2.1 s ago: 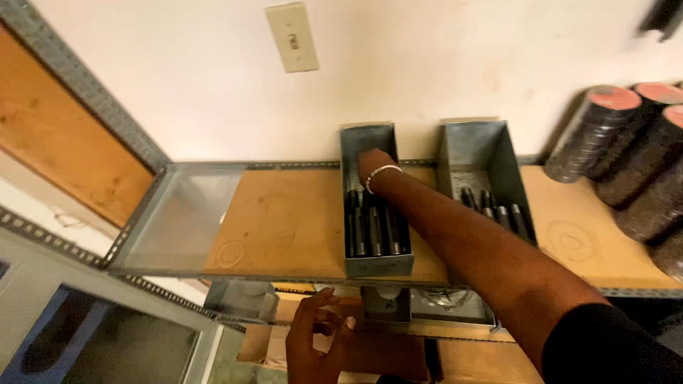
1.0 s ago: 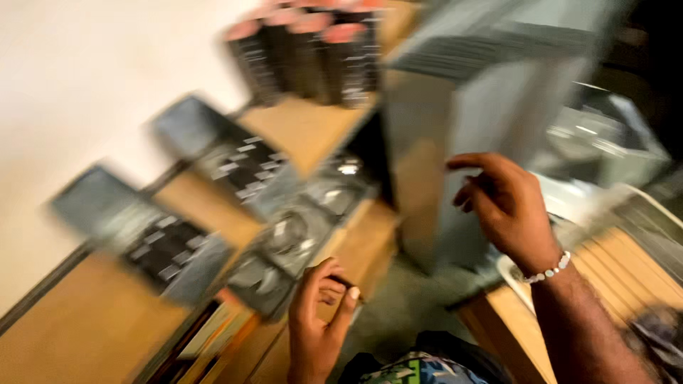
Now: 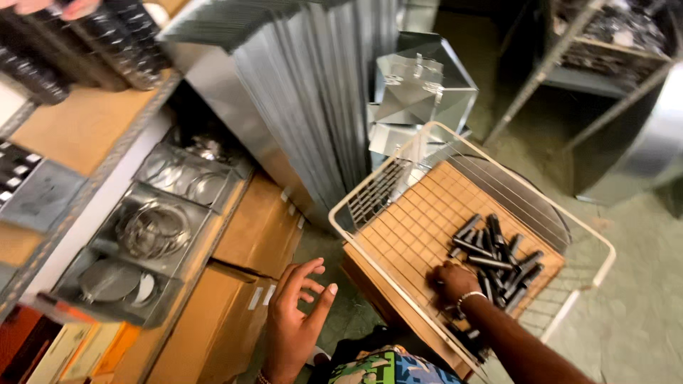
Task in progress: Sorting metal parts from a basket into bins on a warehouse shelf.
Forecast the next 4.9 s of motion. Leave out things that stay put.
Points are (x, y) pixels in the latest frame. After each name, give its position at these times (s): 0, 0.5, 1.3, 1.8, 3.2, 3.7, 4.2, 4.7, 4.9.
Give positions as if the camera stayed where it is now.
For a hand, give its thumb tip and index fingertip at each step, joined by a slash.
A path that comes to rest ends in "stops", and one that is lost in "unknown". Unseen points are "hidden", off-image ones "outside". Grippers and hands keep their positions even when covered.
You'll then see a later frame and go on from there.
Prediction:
black metal punch: hidden (376, 230) outside hidden hidden hidden hidden hidden hidden
black metal punch: hidden hidden hidden hidden hidden hidden (452, 273) (354, 185) (259, 177)
left hand: (331, 286)/(325, 264) (242, 289)/(230, 267) outside outside (164, 256)/(143, 224) (309, 233)/(298, 205) (322, 248)/(312, 225) (211, 262)/(194, 238) (137, 290)/(114, 268)
right hand: (438, 284)/(433, 278) (375, 224)/(374, 208) outside outside (313, 204)/(307, 192) (459, 277)/(454, 269) (448, 275)/(451, 273) (357, 184)/(356, 168) (261, 174)/(262, 158)

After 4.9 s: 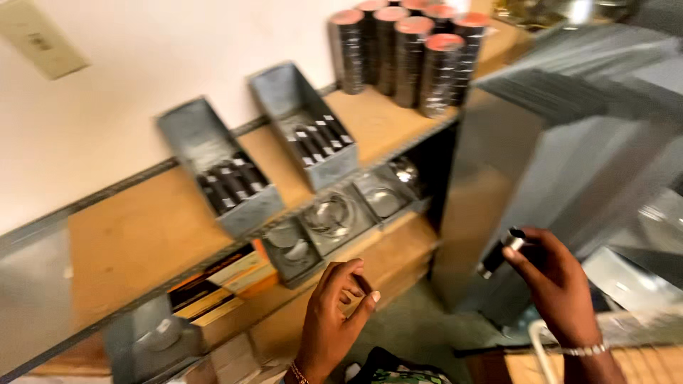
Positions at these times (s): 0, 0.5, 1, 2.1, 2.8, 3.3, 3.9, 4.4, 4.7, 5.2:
black metal punch: (499, 254) (336, 103) (280, 95) hidden hidden hidden hidden hidden hidden hidden
black metal punch: hidden hidden hidden hidden hidden hidden outside (475, 233) (374, 136) (277, 122)
left hand: (374, 296)/(365, 264) (298, 267)/(286, 247) (285, 237)/(267, 223) (254, 285)/(241, 268) (426, 284)/(418, 239) (569, 383)/(563, 330) (489, 341)/(477, 298) (353, 283)/(340, 252) (325, 260)/(308, 235) (293, 227)/(270, 215)
right hand: (507, 254)/(514, 239) (334, 95)/(340, 81) (266, 78)/(272, 72) (211, 148)/(207, 145) (519, 303)/(532, 285) outside outside (476, 233)/(492, 198) (370, 136)/(371, 104) (282, 128)/(287, 123)

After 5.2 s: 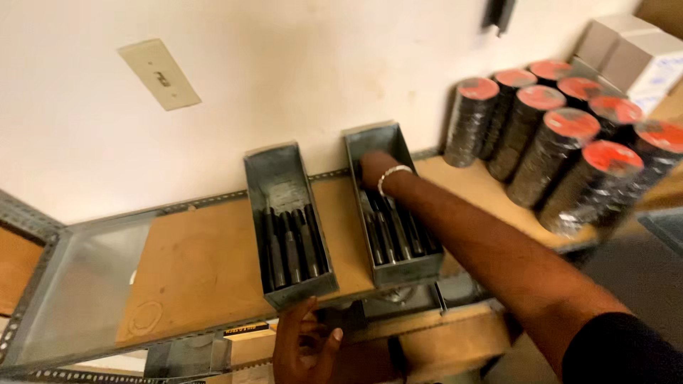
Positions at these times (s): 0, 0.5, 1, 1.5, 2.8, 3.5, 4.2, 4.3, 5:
black metal punch: hidden hidden hidden hidden outside (415, 167) hidden hidden hidden
left hand: (336, 329)/(317, 302) (321, 329)/(304, 305) (378, 381)/(375, 334) outside outside outside/(344, 346) (332, 336)/(314, 311) (332, 337)/(315, 311) outside/(407, 352)
right hand: (363, 182)/(370, 176) (372, 185)/(367, 178) (496, 330)/(504, 309) outside outside (408, 178)/(420, 142) (373, 198)/(370, 180) (374, 191)/(372, 182) outside

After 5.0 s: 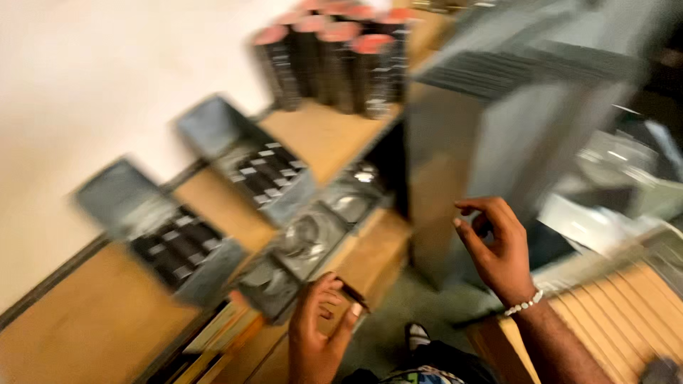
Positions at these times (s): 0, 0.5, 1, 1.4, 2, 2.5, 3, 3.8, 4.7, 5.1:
black metal punch: hidden hidden hidden (630, 327) (400, 173) (230, 137) (235, 152) (242, 173) (247, 180) (253, 181)
left hand: (354, 309)/(335, 276) (493, 324)/(478, 288) (561, 363)/(541, 323) (503, 351)/(484, 318) (339, 334)/(321, 307) (279, 321)/(248, 310) (274, 285)/(249, 280) (315, 226)/(286, 198) (309, 213)/(282, 186) (303, 211)/(285, 189)
right hand: (458, 219)/(456, 206) (635, 353)/(641, 342) (638, 359)/(664, 354) (626, 323)/(649, 315) (399, 177)/(416, 146) (229, 134)/(224, 122) (237, 180)/(232, 178) (246, 166)/(231, 167) (249, 166)/(243, 163) (244, 181)/(256, 179)

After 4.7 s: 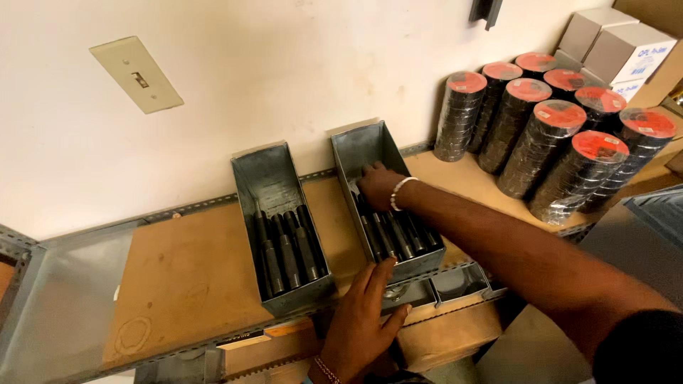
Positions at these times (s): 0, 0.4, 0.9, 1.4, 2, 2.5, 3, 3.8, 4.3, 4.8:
black metal punch: hidden hidden hidden hidden hidden hidden hidden outside outside (540, 276)
left hand: (407, 304)/(394, 258) (401, 291)/(395, 258) (387, 268)/(384, 270) (387, 271)/(378, 259) (386, 269)/(378, 262) (430, 332)/(402, 279) outside outside outside (336, 372)/(316, 345)
right hand: (369, 196)/(366, 188) (358, 210)/(369, 210) (362, 207)/(382, 209) (381, 224)/(366, 219) (364, 217)/(365, 206) outside/(537, 340) outside outside outside (531, 279)/(562, 259)

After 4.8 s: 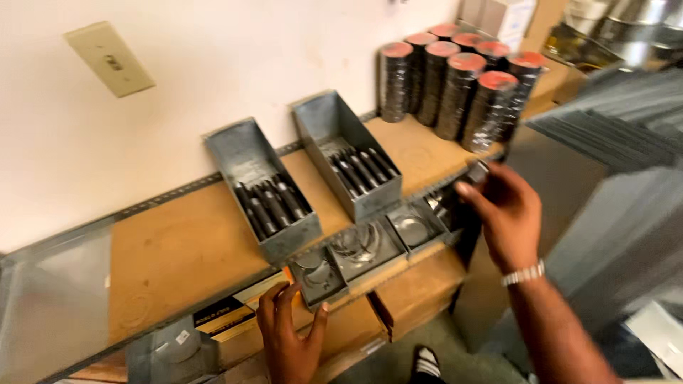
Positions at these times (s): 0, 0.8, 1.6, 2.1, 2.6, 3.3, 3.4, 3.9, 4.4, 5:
black metal punch: hidden hidden hidden hidden hidden outside outside (406, 208) (245, 149) hidden
left hand: (323, 306)/(302, 287) (297, 270)/(273, 261) (352, 265)/(336, 242) (473, 335)/(466, 296) outside (483, 375)/(471, 344) (461, 360)/(449, 333) (328, 324)/(318, 303) (272, 309)/(263, 303) (266, 291)/(250, 278)
right hand: (459, 189)/(478, 170) (314, 170)/(318, 158) (384, 152)/(379, 140) outside outside outside outside (405, 216)/(410, 173) (246, 165)/(244, 144) (254, 163)/(256, 160)

